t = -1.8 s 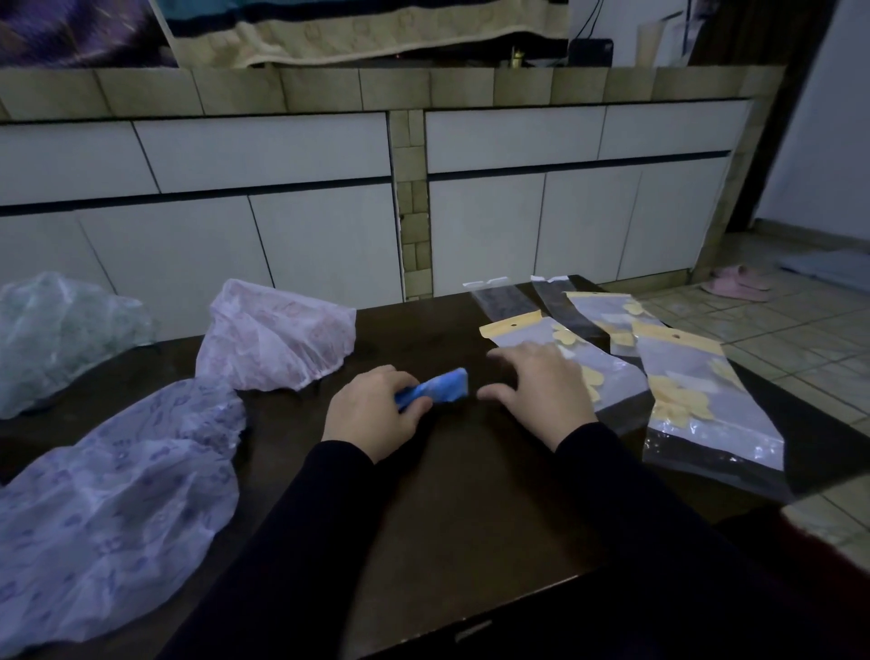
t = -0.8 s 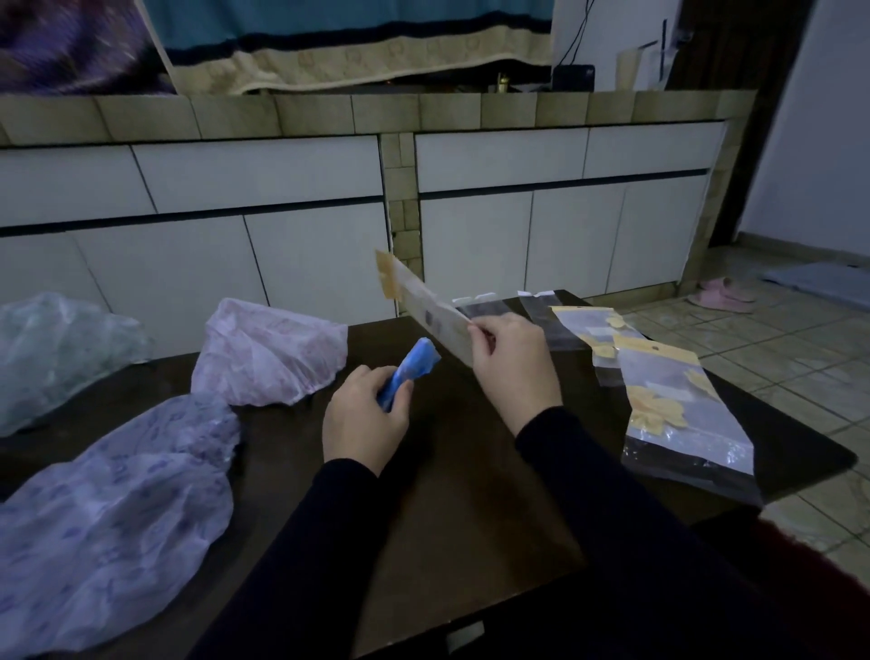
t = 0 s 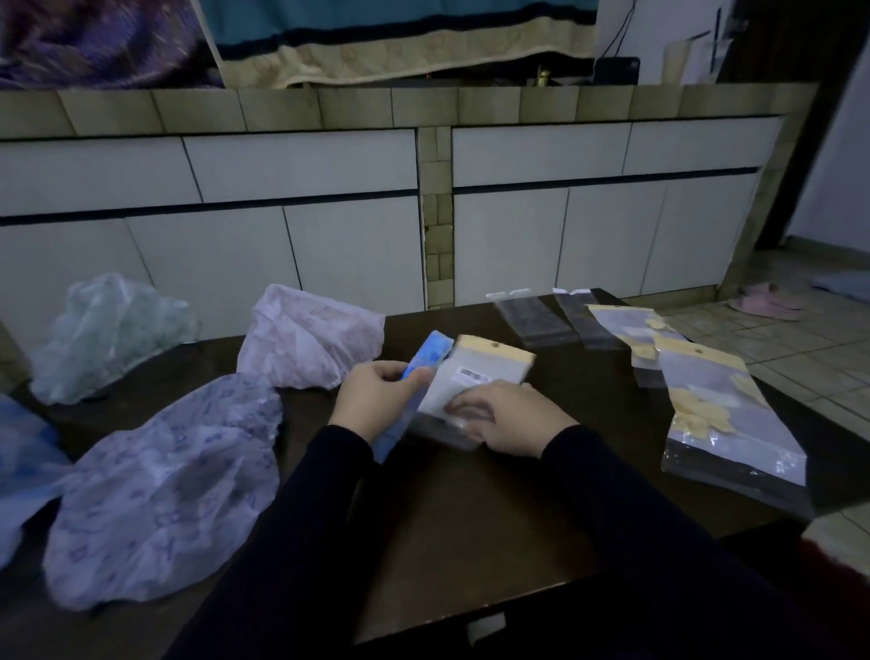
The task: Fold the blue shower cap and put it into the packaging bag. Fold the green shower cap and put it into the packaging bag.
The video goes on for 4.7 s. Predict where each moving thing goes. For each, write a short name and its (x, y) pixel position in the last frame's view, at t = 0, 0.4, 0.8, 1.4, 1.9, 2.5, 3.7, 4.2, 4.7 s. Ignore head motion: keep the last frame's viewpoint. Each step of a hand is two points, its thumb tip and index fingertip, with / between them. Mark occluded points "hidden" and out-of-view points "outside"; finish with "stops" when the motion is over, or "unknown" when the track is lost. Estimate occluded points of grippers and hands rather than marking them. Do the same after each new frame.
rolled blue shower cap: (412, 392) (398, 435) (396, 438) (429, 406) (430, 412) (428, 400) hidden hidden hidden
white packaging bag with yellow header: (473, 384) (514, 392) (518, 390) (511, 374) (514, 384) (500, 387) (488, 366) (479, 345) (451, 337)
left hand: (428, 366)/(424, 363) (417, 405)/(413, 397) (414, 409)/(414, 397) (433, 404)/(438, 382) (427, 406)/(428, 391) (407, 386)/(397, 385) (379, 409)/(366, 400) (381, 409)/(366, 399) (207, 275)/(208, 281)
right hand: (463, 420)/(441, 399) (456, 412)/(455, 406) (452, 411)/(454, 401) (455, 395)/(450, 380) (454, 407)/(452, 378) (489, 383)/(488, 361) (454, 350)/(462, 340) (428, 317)/(439, 307) (250, 270)/(255, 254)

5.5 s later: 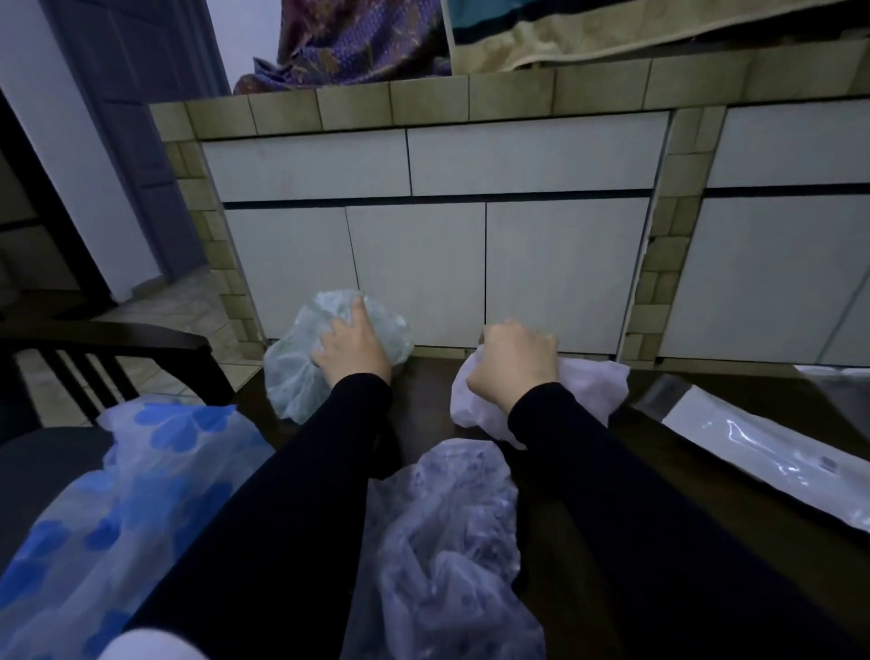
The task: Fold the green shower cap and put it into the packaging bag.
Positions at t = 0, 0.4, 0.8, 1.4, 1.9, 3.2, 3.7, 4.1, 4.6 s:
green shower cap: (333, 348) (368, 373) (413, 354) (585, 254) (737, 357) outside outside outside outside
left hand: (365, 348)/(353, 294) (386, 367)/(386, 318) (386, 333)/(394, 299) (499, 242)/(555, 161) (704, 145)/(681, 216) (770, 541)/(759, 490) (692, 529)/(711, 522) outside (861, 495)/(818, 458)
right hand: (488, 360)/(486, 348) (504, 387)/(499, 383) (515, 381)/(539, 347) (583, 295)/(608, 231) outside/(840, 277) outside outside outside outside

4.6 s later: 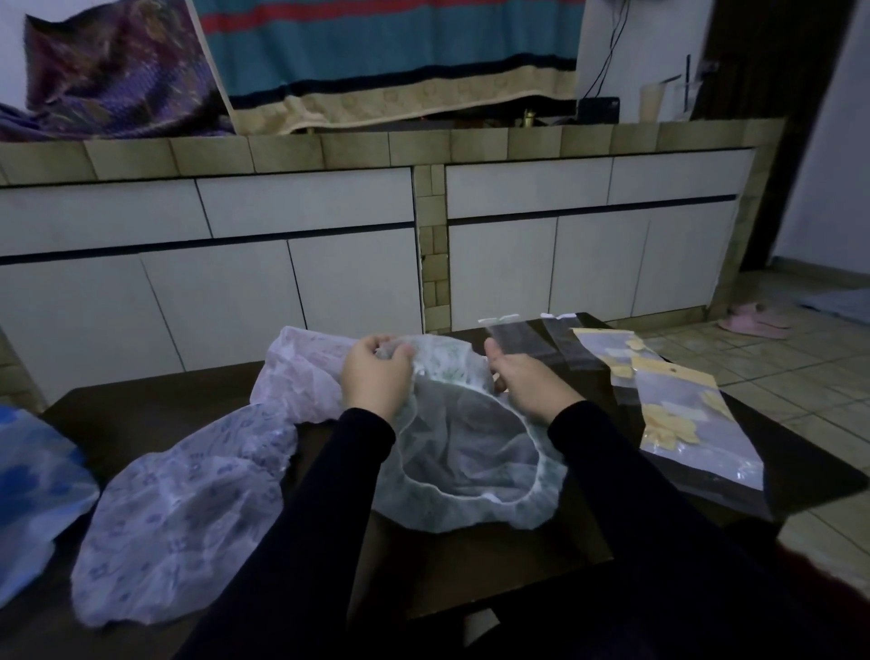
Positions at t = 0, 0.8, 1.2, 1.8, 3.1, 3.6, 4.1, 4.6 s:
green shower cap: (466, 438) (455, 457) (460, 459) (486, 471) (477, 454) (479, 469) (473, 483) (480, 520)
left hand: (408, 346)/(401, 338) (429, 364)/(408, 385) (393, 382)/(390, 409) (444, 398)/(431, 410) (421, 395)/(418, 392) (481, 443)/(432, 400) (429, 416)/(421, 426) (425, 419)/(425, 422)
right hand: (479, 345)/(477, 384) (470, 366)/(492, 379) (515, 383)/(512, 398) (489, 386)/(494, 365) (526, 379)/(524, 383) (501, 424)/(501, 412) (483, 436)/(517, 420) (490, 407)/(491, 421)

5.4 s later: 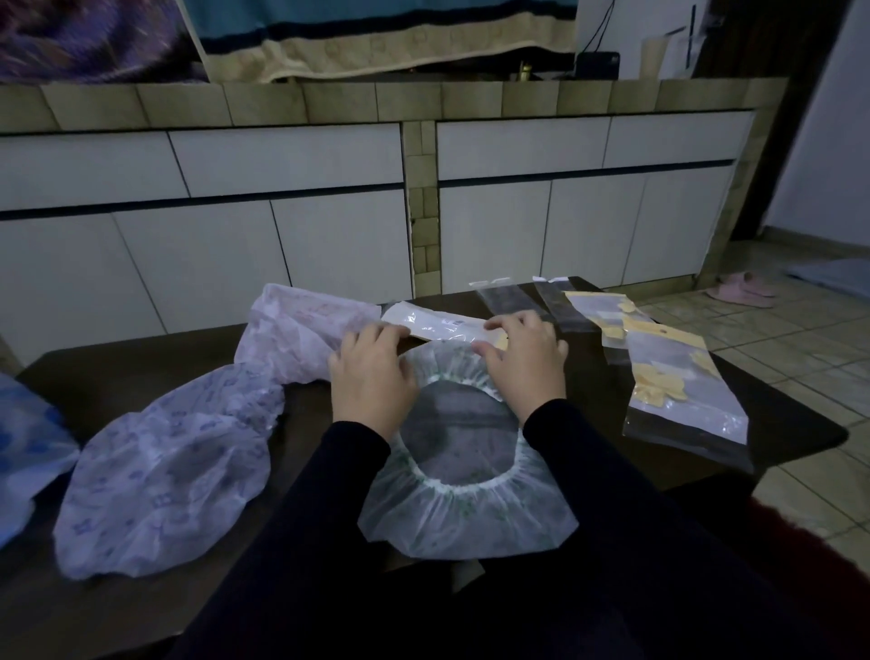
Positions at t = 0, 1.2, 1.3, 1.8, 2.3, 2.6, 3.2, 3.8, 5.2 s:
green shower cap: (462, 452) (464, 447) (465, 447) (446, 440) (447, 413) (445, 407) (440, 410) (441, 426) (434, 433)
left hand: (403, 353)/(404, 325) (486, 490)/(449, 414) (486, 493)/(451, 413) (451, 436)/(426, 472) (417, 428)/(410, 417) (415, 399)/(385, 400) (388, 390)/(371, 398) (456, 428)/(423, 381) (435, 430)/(370, 437)
right hand: (476, 337)/(486, 322) (471, 430)/(490, 397) (470, 432)/(488, 395) (470, 510)/(461, 452) (483, 445)/(475, 403) (503, 393)/(509, 408) (496, 373)/(511, 381) (497, 382)/(499, 389) (447, 410)/(450, 412)

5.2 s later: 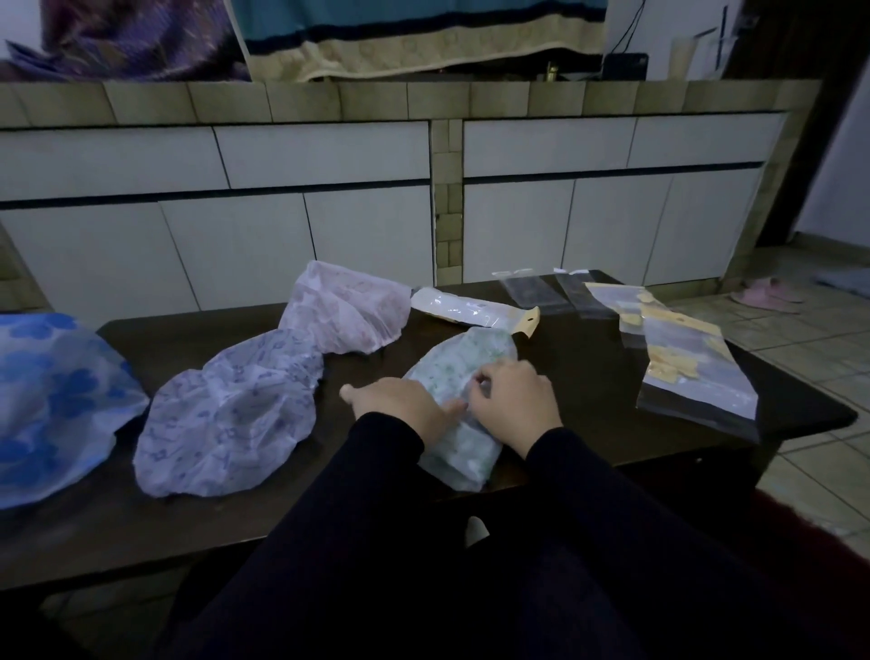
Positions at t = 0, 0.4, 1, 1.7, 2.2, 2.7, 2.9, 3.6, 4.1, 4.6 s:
green shower cap: (459, 399) (455, 404) (449, 389) (443, 377) (437, 387) (435, 383) (437, 382) (437, 380) (443, 378) (444, 374)
left hand: (462, 393)/(401, 401) (451, 416)/(441, 391) (480, 470)/(474, 427) (439, 422)/(438, 426) (448, 427)/(437, 443) (433, 427)/(454, 428) (456, 451)/(458, 432) (429, 408)/(428, 417) (431, 415)/(436, 407) (437, 432)/(437, 412)
right hand: (472, 378)/(474, 381) (455, 395)/(459, 392) (450, 395)/(457, 393) (464, 436)/(465, 420) (472, 407)/(495, 440) (462, 424)/(466, 419) (466, 424)/(471, 426) (470, 402)/(474, 420) (470, 401)/(483, 396) (476, 422)/(479, 415)

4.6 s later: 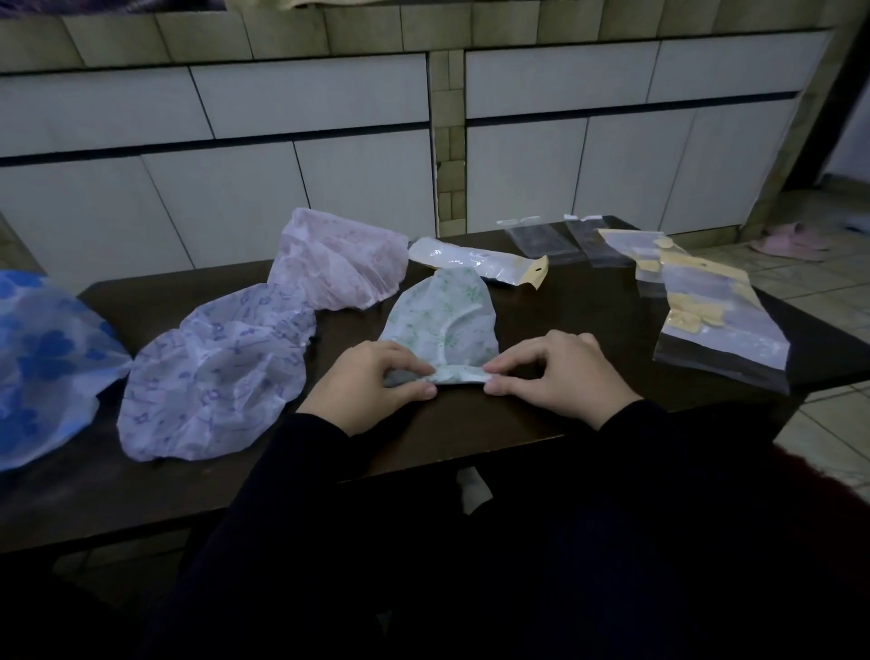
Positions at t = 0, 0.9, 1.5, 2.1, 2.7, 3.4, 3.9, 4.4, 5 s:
left hand: (437, 389)/(436, 368) (427, 352)/(424, 346) (427, 367)/(419, 353) (410, 337)/(403, 352) (425, 348)/(425, 343) (418, 337)/(416, 341) (420, 339)/(420, 328) (425, 355)/(426, 334) (416, 346)/(417, 332)
right hand: (479, 378)/(482, 370) (477, 333)/(485, 334) (470, 352)/(471, 341) (479, 327)/(476, 336) (473, 332)/(468, 338) (472, 328)/(482, 347) (474, 330)/(479, 323) (461, 345)/(458, 339) (465, 338)/(467, 329)

